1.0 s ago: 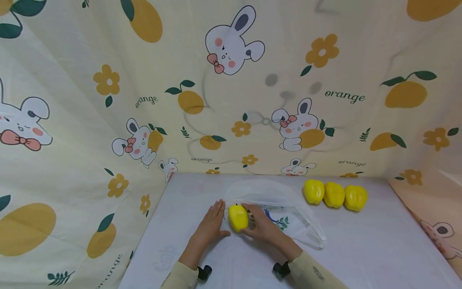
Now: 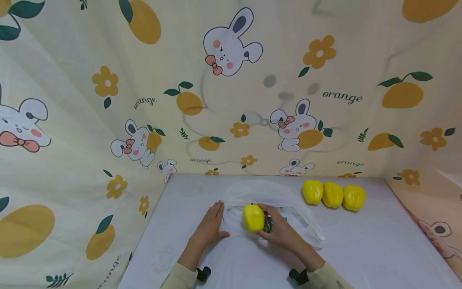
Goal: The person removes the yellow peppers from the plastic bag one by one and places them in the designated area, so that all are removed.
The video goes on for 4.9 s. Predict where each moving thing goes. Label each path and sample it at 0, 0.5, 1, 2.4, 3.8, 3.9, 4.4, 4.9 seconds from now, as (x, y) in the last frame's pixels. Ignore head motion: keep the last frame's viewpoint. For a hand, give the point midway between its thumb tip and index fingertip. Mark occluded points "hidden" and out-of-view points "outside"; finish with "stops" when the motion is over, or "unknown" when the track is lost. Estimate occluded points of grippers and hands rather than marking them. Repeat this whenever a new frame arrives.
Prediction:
yellow bell pepper: (253, 218) (267, 214) (280, 211) (329, 207) (370, 201) (373, 200) (382, 199) (382, 199)
right hand: (261, 218) (273, 215) (287, 212) (336, 209) (377, 202) (380, 201) (390, 200) (390, 199)

